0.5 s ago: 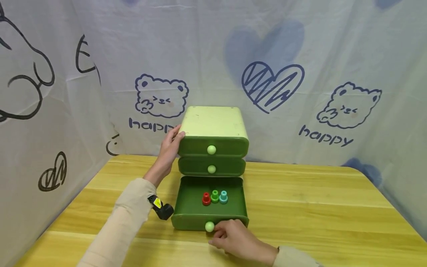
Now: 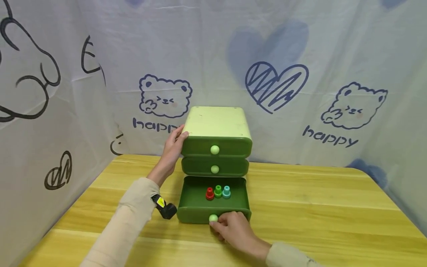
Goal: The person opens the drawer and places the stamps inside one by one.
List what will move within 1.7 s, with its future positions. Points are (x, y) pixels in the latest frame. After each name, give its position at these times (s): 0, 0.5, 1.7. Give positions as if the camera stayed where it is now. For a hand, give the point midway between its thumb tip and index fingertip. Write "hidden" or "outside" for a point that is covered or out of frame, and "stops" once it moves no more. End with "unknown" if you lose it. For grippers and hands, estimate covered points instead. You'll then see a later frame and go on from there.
green drawer with round knob: (214, 202) (213, 196) (214, 184)
right hand: (210, 222) (209, 209) (212, 188)

